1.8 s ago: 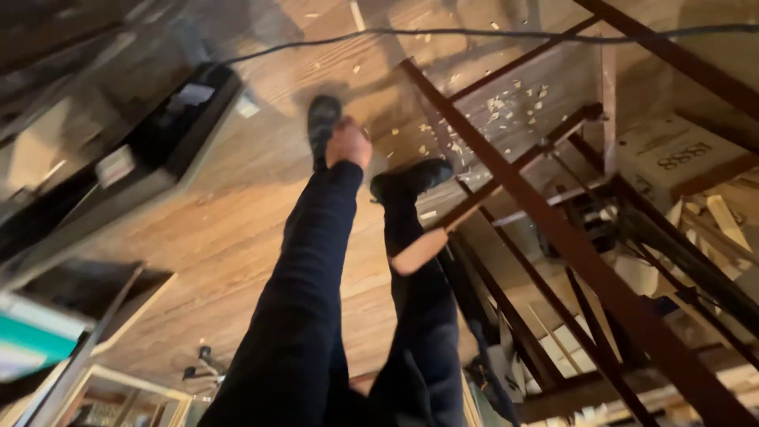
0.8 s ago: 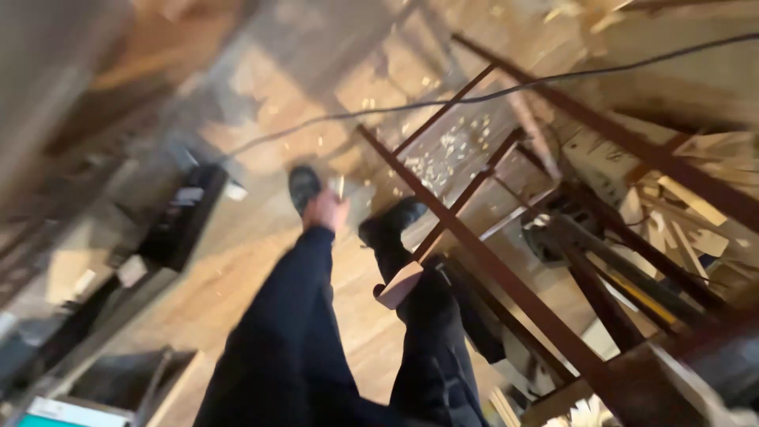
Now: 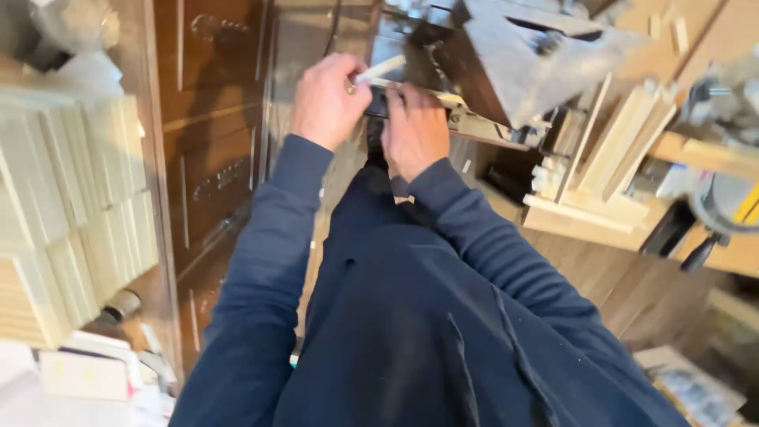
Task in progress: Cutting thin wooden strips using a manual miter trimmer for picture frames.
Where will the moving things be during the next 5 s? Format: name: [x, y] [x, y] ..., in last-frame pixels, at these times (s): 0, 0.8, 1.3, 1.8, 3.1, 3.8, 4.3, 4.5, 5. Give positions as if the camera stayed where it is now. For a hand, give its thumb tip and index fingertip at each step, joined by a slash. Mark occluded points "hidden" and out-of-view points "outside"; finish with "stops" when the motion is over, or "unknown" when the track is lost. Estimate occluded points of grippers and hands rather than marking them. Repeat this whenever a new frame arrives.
short thin wooden strip: [378, 70] [404, 87] [404, 89] [403, 89] hidden hidden hidden hidden hidden
long thin wooden molding strip: [409, 91] [412, 95] [412, 96] [402, 97] [364, 96] [370, 106] [364, 102] [373, 99] [377, 93]
left hand: [363, 81]/[361, 71] [385, 80]/[388, 79] [380, 89]/[384, 83] [379, 89]/[385, 84] [298, 106]/[289, 84] [361, 110]/[365, 92] [387, 105]/[393, 80] [391, 95]/[394, 76] [399, 103]/[402, 91]
right hand: [387, 124]/[391, 86] [388, 138]/[387, 97] [391, 137]/[387, 98] [406, 156]/[403, 137] [381, 134]/[391, 96] [381, 133]/[393, 96] [390, 142]/[398, 118] [373, 149]/[366, 132] [378, 145]/[366, 132]

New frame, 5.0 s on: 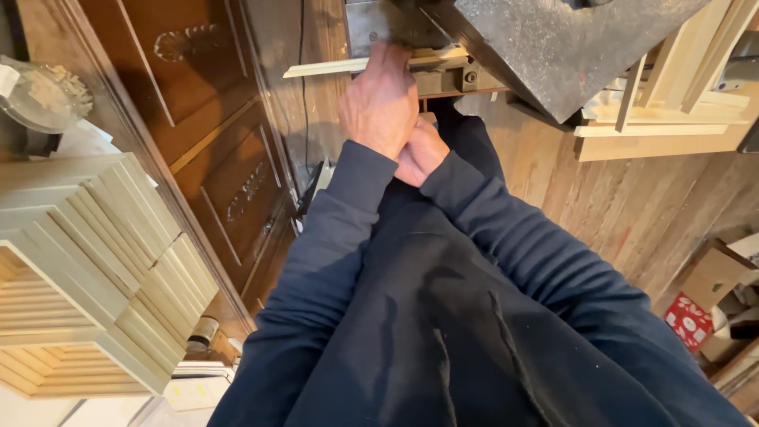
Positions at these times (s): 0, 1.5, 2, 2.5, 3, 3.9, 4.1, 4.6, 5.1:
short thin wooden strip: hidden [409, 107] [407, 102] [400, 105] hidden hidden [494, 160] [512, 142] hidden
long thin wooden molding strip: [375, 63] [377, 66] [368, 64] [363, 64] [356, 71] [364, 72] [374, 68] [372, 72] [373, 74]
left hand: [405, 72]/[407, 55] [301, 97]/[279, 83] [294, 77]/[283, 64] [294, 69]/[284, 61] [272, 72]/[258, 52] [390, 62]/[387, 55] [390, 62]/[392, 55] [387, 66]/[393, 57] [389, 72]/[393, 62]
right hand: [389, 123]/[374, 109] [414, 103]/[403, 65] [408, 102]/[404, 66] [401, 112]/[394, 71] [398, 113]/[392, 71] [421, 122]/[419, 77] [479, 139]/[476, 125] [493, 128]/[494, 124] [505, 97]/[503, 68]

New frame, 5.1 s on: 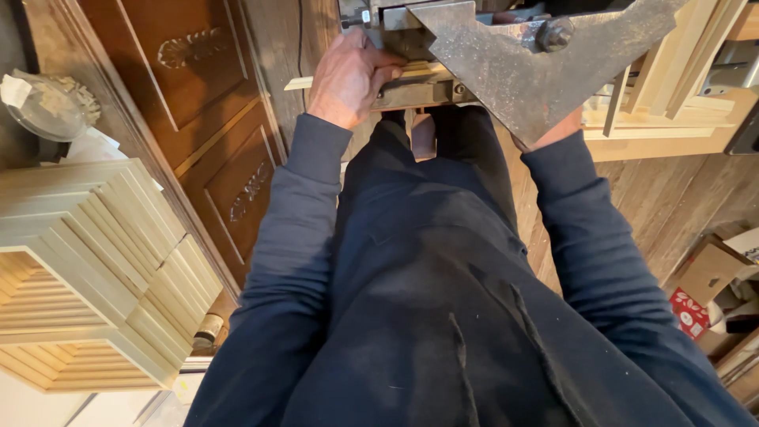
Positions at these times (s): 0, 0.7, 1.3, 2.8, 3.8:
long thin wooden molding strip: [377, 75] [386, 79] [387, 79] [377, 96] [397, 94]
left hand: [393, 72]/[396, 63] [403, 73]/[406, 62] [407, 70]/[408, 61] [409, 80]/[398, 70] [425, 85]/[423, 76]
right hand: [507, 94]/[505, 66] [564, 57]/[588, 31] [560, 71]/[553, 52] [561, 74]/[574, 73] [559, 133]/[569, 132]

